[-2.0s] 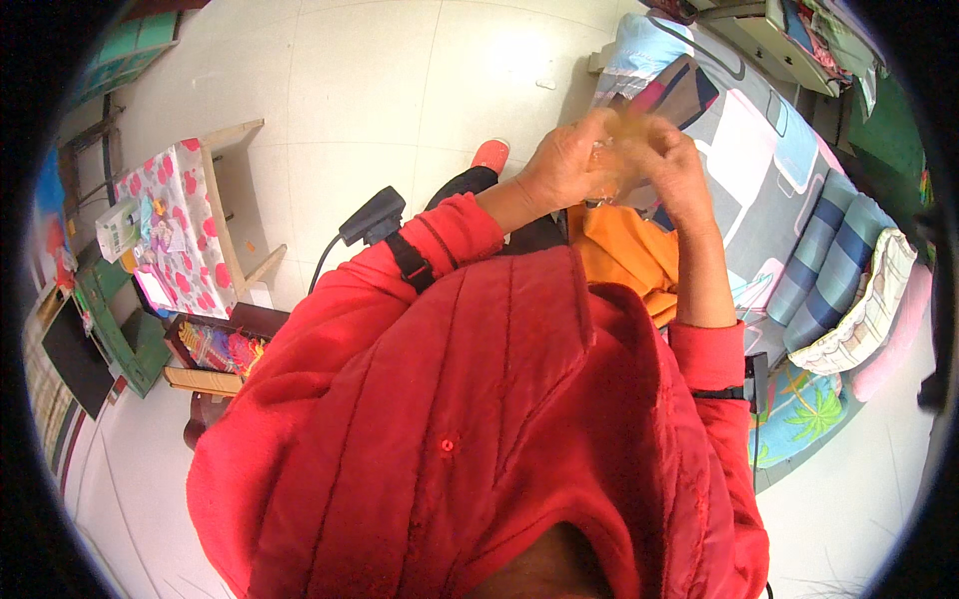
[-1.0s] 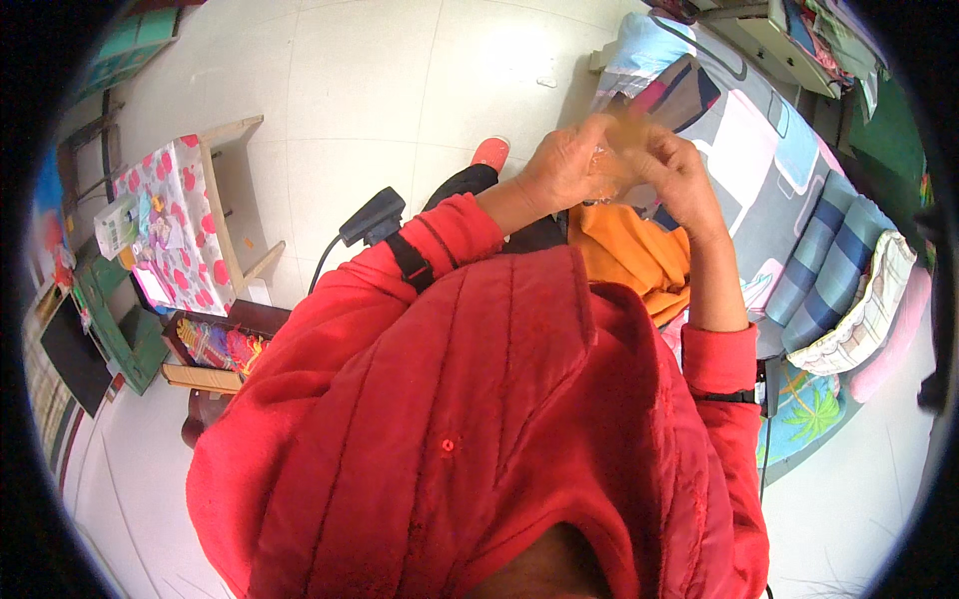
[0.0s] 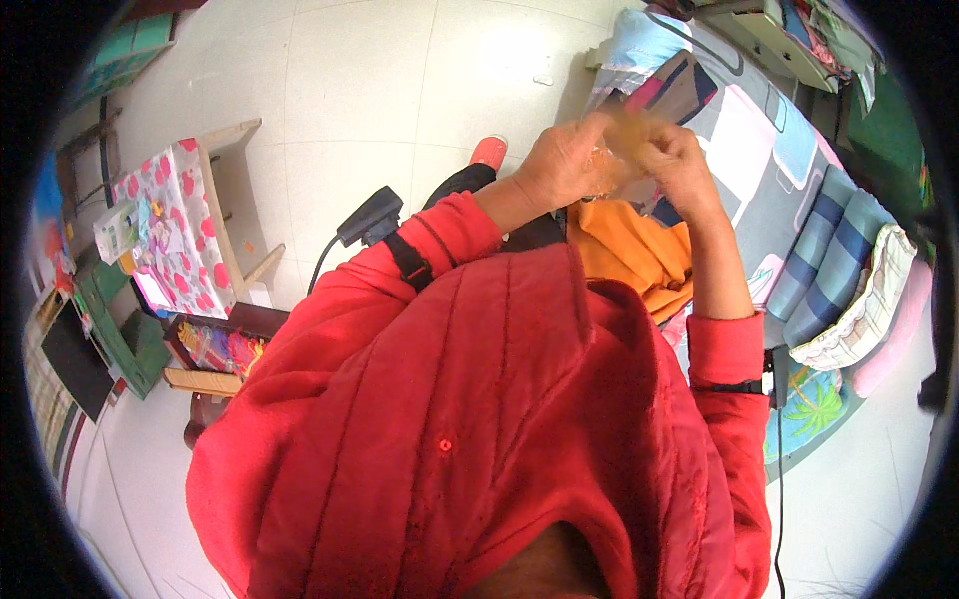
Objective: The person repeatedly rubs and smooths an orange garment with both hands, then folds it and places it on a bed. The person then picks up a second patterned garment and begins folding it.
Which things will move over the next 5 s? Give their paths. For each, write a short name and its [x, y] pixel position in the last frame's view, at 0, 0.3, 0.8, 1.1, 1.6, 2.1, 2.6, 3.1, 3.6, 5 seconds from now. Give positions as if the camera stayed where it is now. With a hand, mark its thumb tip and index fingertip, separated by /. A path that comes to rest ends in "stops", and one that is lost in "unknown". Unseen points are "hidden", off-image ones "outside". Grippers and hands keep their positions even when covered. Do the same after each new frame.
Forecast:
patterned garment with orange fleece lining: [617, 213] [616, 211] [614, 210] [612, 191] [617, 189] [619, 185] [619, 187] [617, 184] [603, 218] [596, 183]
left hand: [616, 180]/[612, 131] [612, 173]/[610, 132] [612, 168]/[605, 132] [608, 149]/[612, 149] [614, 153]/[616, 151] [587, 120]/[590, 112] [553, 94]/[557, 88] [603, 168]/[606, 152] [584, 123]/[605, 134] [569, 124]/[588, 127]
right hand: [626, 147]/[635, 153] [623, 161]/[631, 159] [610, 156]/[615, 138] [633, 165]/[632, 154] [646, 166]/[645, 152] [647, 165]/[645, 154] [641, 167]/[644, 161] [641, 135]/[636, 128] [594, 156]/[604, 149] [602, 129]/[602, 135]

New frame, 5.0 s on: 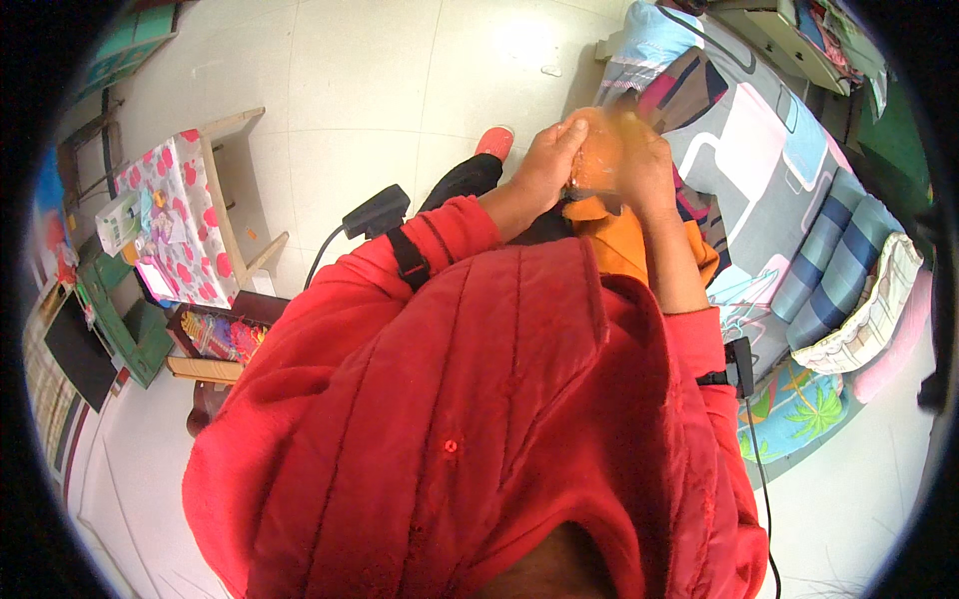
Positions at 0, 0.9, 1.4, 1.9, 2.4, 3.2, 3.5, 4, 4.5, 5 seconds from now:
patterned garment with orange fleece lining: [602, 180] [608, 177] [605, 220] [639, 203] [611, 217] [620, 192] [619, 186] [628, 187] [620, 152] [619, 160]
left hand: [576, 118]/[595, 122] [549, 101]/[543, 80] [571, 100]/[597, 118] [558, 112]/[583, 106] [564, 86]/[603, 97] [606, 110]/[619, 116] [604, 102]/[630, 115] [592, 79]/[611, 96] [584, 146]/[584, 109] [510, 123]/[494, 107]
right hand: [611, 125]/[610, 131] [633, 141]/[629, 120] [579, 154]/[601, 108] [537, 168]/[525, 124] [613, 135]/[629, 140] [629, 98]/[634, 94] [644, 95]/[656, 89] [653, 120]/[644, 117] [663, 122]/[645, 120] [664, 128]/[649, 129]

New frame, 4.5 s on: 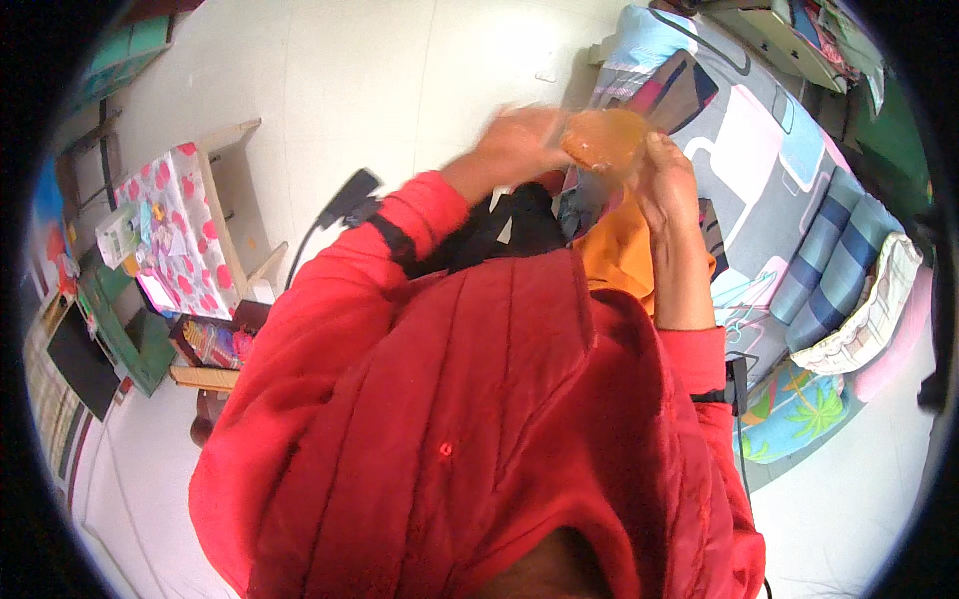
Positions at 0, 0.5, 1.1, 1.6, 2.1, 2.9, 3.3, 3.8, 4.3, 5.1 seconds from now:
patterned garment with orange fleece lining: [611, 165] [610, 173] [629, 181] [615, 228] [623, 254] [629, 229] [634, 220] [634, 226] [631, 223] [622, 199]
left hand: [574, 160]/[574, 121] [501, 136]/[485, 120] [598, 181]/[601, 134] [605, 159]/[608, 149] [642, 196]/[668, 157] [641, 189]/[653, 168] [620, 194]/[634, 178] [628, 198]/[638, 187] [631, 188]/[639, 169] [592, 154]/[594, 147]
right hand: [654, 132]/[636, 131] [655, 139]/[641, 140] [666, 142]/[649, 138] [620, 176]/[637, 169] [662, 159]/[650, 155] [671, 153]/[656, 151] [670, 155]/[653, 153] [671, 155]/[653, 152] [666, 157]/[654, 151] [659, 164]/[648, 165]

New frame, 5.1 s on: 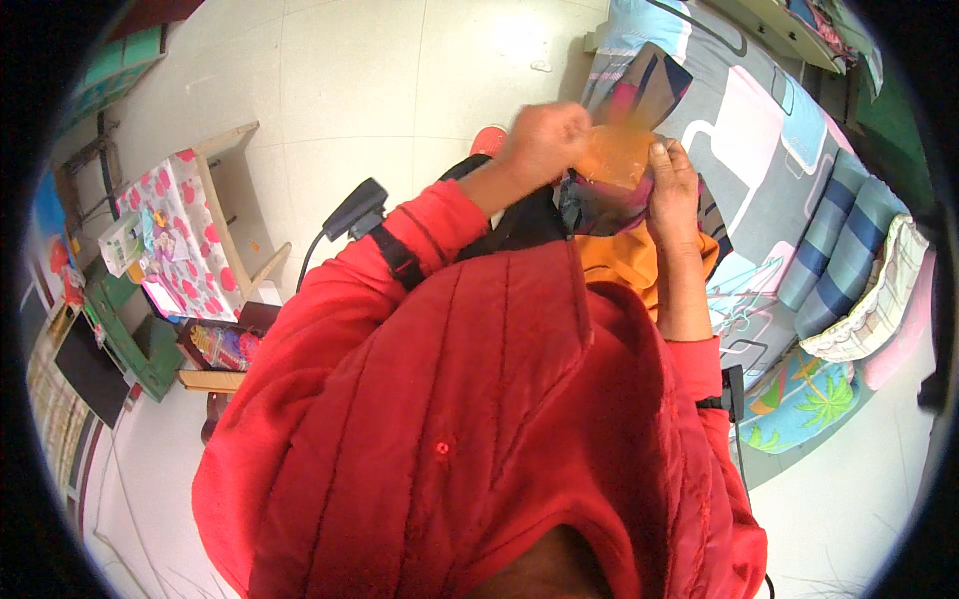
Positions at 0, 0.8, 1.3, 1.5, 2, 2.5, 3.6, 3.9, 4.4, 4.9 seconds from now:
patterned garment with orange fleece lining: [617, 183] [620, 207] [619, 196] [618, 184] [619, 181] [619, 178] [592, 191] [601, 192] [605, 183] [590, 192]
left hand: [584, 137]/[586, 130] [631, 168]/[628, 133] [604, 165]/[603, 142] [550, 116]/[556, 96] [565, 132]/[558, 87] [568, 145]/[579, 130] [568, 103]/[586, 126] [598, 130]/[582, 106] [585, 122]/[606, 127] [582, 119]/[595, 147]
right hand: [654, 145]/[643, 147] [661, 144]/[648, 148] [654, 148]/[643, 153] [665, 146]/[651, 146] [670, 143]/[656, 143] [667, 148]/[654, 139] [598, 165]/[609, 155] [609, 144]/[617, 143] [626, 143]/[628, 140] [597, 159]/[613, 150]

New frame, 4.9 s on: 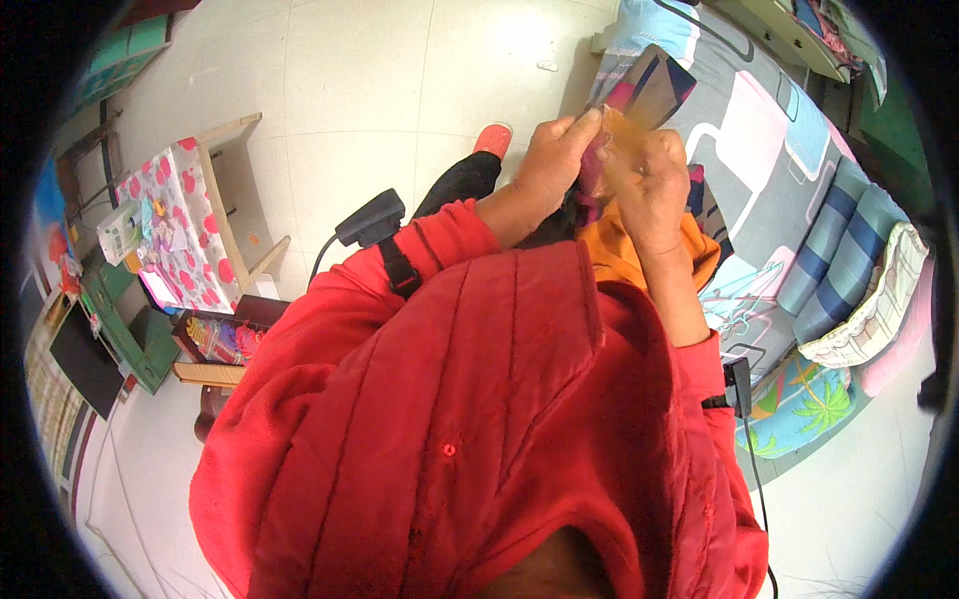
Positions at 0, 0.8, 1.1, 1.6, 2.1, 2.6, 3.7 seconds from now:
patterned garment with orange fleece lining: [599, 187] [602, 217] [604, 216] [603, 213] [613, 205] stops
left hand: [593, 115]/[606, 143] [595, 120]/[600, 149] [601, 122]/[598, 155] [591, 118]/[592, 157] [614, 156]/[612, 139] [610, 150]/[608, 136] [604, 145]/[600, 130]
right hand: [608, 154]/[624, 147] [605, 166]/[616, 145] [612, 162]/[616, 153] [608, 167]/[618, 158] [636, 163]/[636, 167] [627, 165]/[629, 161] [628, 160]/[628, 157]

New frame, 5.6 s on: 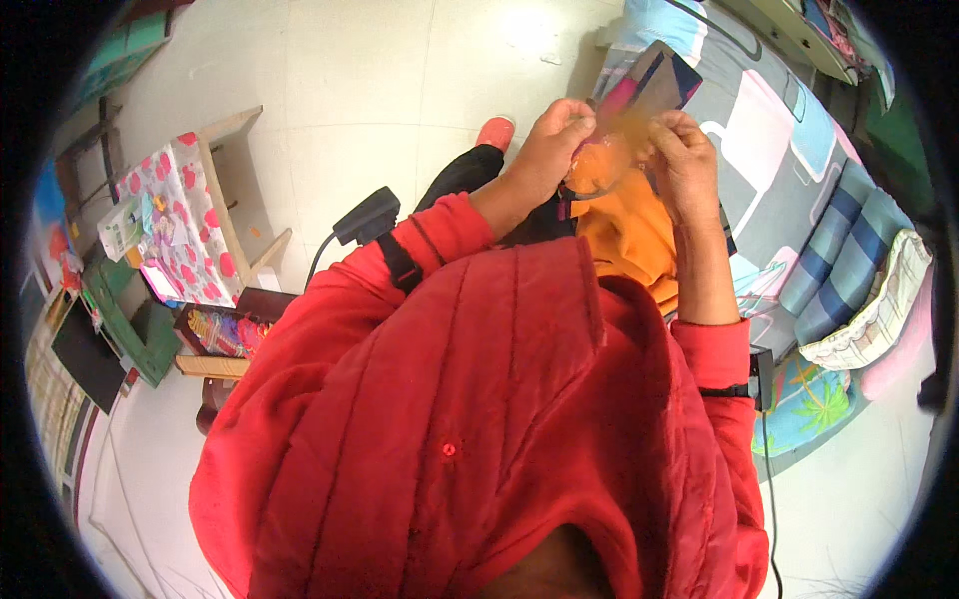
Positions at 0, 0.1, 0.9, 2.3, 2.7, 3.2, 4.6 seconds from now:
patterned garment with orange fleece lining: [608, 187] [607, 186] [605, 192] [606, 165] [604, 177] stops
left hand: [589, 121]/[594, 119] [585, 117]/[590, 116] [563, 107]/[578, 109] [528, 115]/[517, 105] [560, 162]/[559, 133] [584, 163]/[593, 138] [569, 113]/[601, 122]
right hand: [644, 127]/[641, 130] [647, 126]/[644, 127] [597, 131]/[620, 92] [629, 164]/[623, 146] [618, 182]/[613, 164] [617, 170]/[621, 137] [637, 152]/[648, 135]

